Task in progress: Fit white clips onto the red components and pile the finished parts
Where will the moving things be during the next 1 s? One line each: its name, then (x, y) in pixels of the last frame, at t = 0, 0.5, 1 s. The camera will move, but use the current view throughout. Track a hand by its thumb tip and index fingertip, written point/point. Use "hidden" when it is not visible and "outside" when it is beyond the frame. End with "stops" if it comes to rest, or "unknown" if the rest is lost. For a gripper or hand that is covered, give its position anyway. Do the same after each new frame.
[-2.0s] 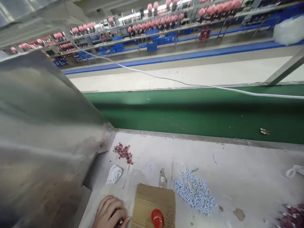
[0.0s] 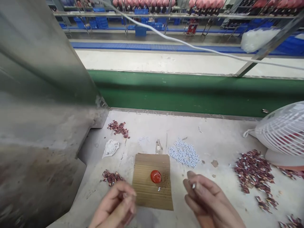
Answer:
small white clip: (194, 186) (179, 190) (166, 193)

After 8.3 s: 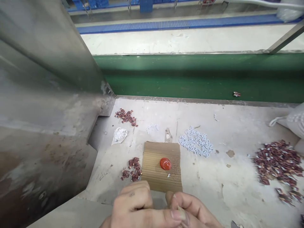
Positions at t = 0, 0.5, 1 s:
left hand: outside/(183, 215) outside/(181, 217) (132, 179)/(141, 173)

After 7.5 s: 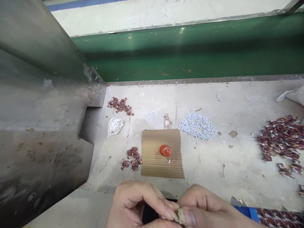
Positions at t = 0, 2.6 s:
dark red component: (179, 217) (174, 201)
left hand: outside/(175, 217) outside/(150, 197)

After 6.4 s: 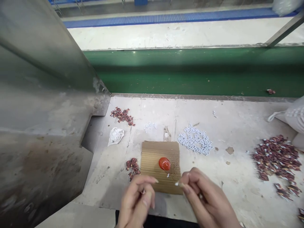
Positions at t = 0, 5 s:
small white clip: (177, 184) (194, 205)
dark red component: (143, 192) (184, 204)
left hand: (148, 191)/(154, 181) (172, 226)/(159, 193)
right hand: (182, 182)/(178, 189) (194, 172)/(191, 180)

